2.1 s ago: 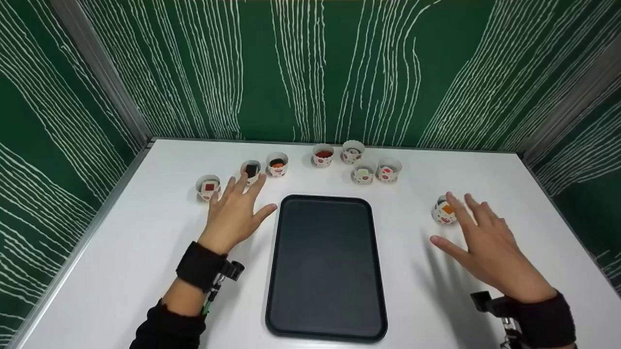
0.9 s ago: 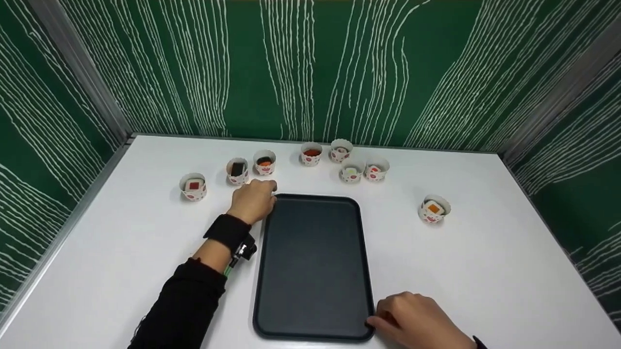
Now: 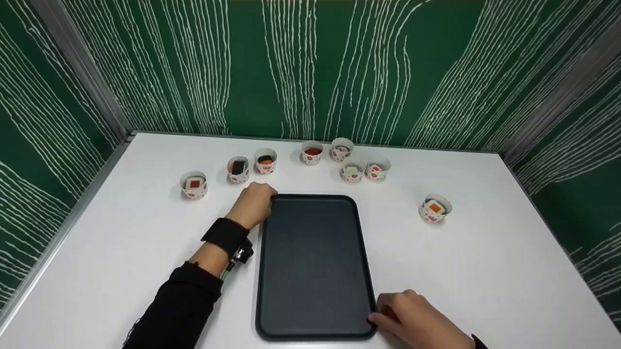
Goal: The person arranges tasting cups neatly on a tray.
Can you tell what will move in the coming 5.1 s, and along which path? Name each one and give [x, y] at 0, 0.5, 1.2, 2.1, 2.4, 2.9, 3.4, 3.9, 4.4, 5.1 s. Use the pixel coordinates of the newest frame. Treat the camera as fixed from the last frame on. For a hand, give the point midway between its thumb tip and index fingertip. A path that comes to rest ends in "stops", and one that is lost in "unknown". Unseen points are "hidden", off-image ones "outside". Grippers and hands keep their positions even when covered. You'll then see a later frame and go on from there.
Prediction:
black rectangular tray: [313, 263] [315, 262] [325, 261] [328, 255] [329, 256] [330, 258] [328, 257] [327, 258] [327, 258] [327, 251]
left hand: [283, 200] [275, 207] [264, 219] [259, 244] [258, 251] [260, 268] [260, 268] [270, 238] [269, 238] [266, 248]
right hand: [387, 323] [391, 307] [406, 278] [404, 242] [402, 238] [398, 226] [396, 217] [413, 262] [408, 265] [405, 247]

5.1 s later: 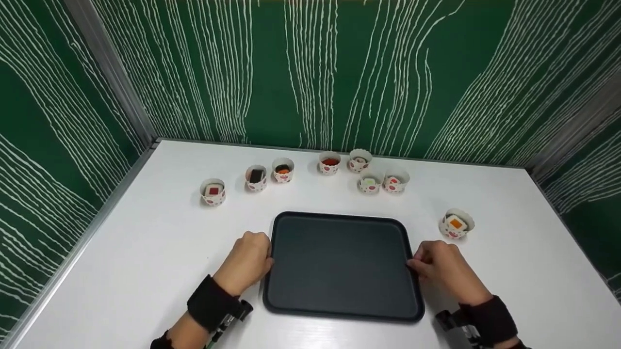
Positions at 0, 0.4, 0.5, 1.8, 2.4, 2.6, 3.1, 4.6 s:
paper cup with red-centered square sushi: [213, 192] [213, 192] [213, 192] [213, 192] [213, 192] [213, 191] [214, 190] [230, 200]
left hand: [280, 258] [281, 258] [280, 258] [255, 214] [229, 185] [229, 184] [228, 185] [245, 198]
right hand: [424, 264] [424, 264] [423, 264] [425, 260] [428, 257] [430, 257] stops

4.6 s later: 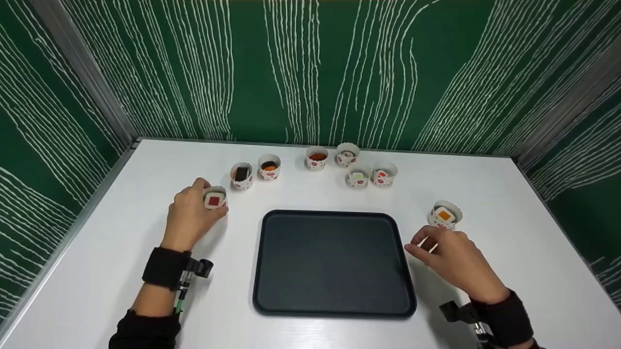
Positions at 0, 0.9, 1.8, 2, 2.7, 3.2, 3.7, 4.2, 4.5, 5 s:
paper cup with red-centered square sushi: [213, 200] [244, 205] [286, 228] [297, 236] [325, 262] [333, 267] [337, 272] [339, 268] [343, 274] [350, 274]
left hand: [230, 197] [263, 201] [305, 224] [315, 233] [343, 259] [349, 261] [356, 268] [347, 263] [346, 265] [349, 269]
right hand: [421, 247] [419, 240] [400, 240] [393, 243] [364, 259] [354, 264] [351, 267] [355, 263] [352, 266] [351, 271]

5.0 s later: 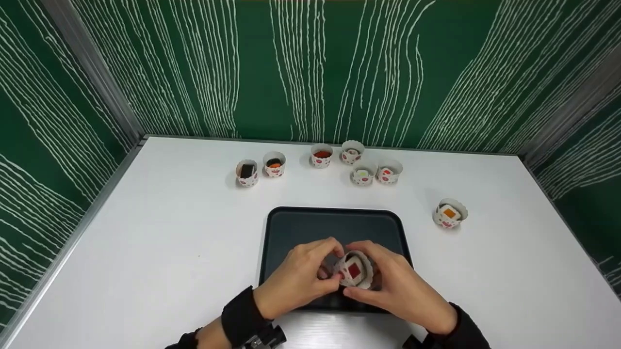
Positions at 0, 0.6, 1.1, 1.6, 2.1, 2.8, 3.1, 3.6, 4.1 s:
paper cup with red-centered square sushi: [354, 270] [357, 273] [356, 270] [348, 254] [323, 230] [296, 219] [288, 219] stops
left hand: [354, 266] [354, 270] [345, 261] [308, 222] [286, 208] [275, 201] stops
right hand: [356, 267] [359, 273] [360, 268] [353, 252] [331, 228] [302, 217] [295, 216] [288, 212] [294, 211]

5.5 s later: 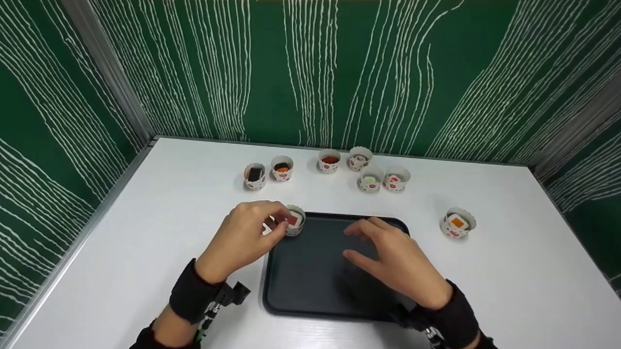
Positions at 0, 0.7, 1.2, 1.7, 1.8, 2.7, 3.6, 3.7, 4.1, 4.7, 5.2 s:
paper cup with black seaweed sushi: [254, 176] [254, 176] [254, 176] [254, 176] [254, 176] [255, 175] [253, 178] [251, 178] [249, 176] [255, 178] [270, 194]
left hand: [301, 221] [326, 239] [333, 236] [293, 186] [288, 182] [270, 169] [268, 178] [267, 177] [264, 176] [272, 178] [288, 193]
right hand: [356, 243] [379, 249] [387, 246] [397, 246] [398, 245] [405, 242] stops

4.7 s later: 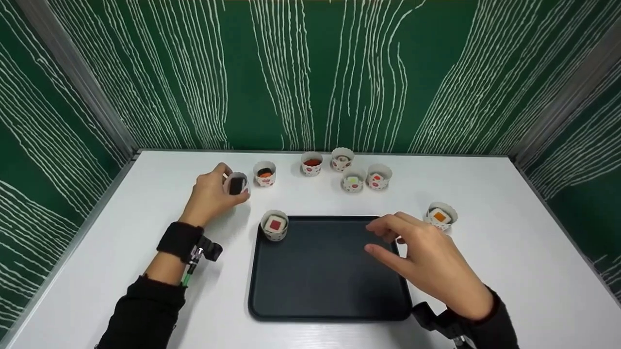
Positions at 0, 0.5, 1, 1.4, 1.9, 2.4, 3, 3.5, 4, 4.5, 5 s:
paper cup with black seaweed sushi: [236, 185] [250, 200] [276, 217] [301, 232] [317, 244] [324, 251] [328, 251] [329, 250] [333, 242] stops
left hand: [253, 184] [268, 198] [296, 215] [322, 231] [338, 242] [345, 249] [349, 249] [343, 243] [340, 243] [342, 246] [342, 247]
right hand: [379, 239] [380, 239] [377, 239] [372, 239] [363, 245] [358, 249] [355, 250] [357, 247] [360, 241] [357, 242] [354, 242]

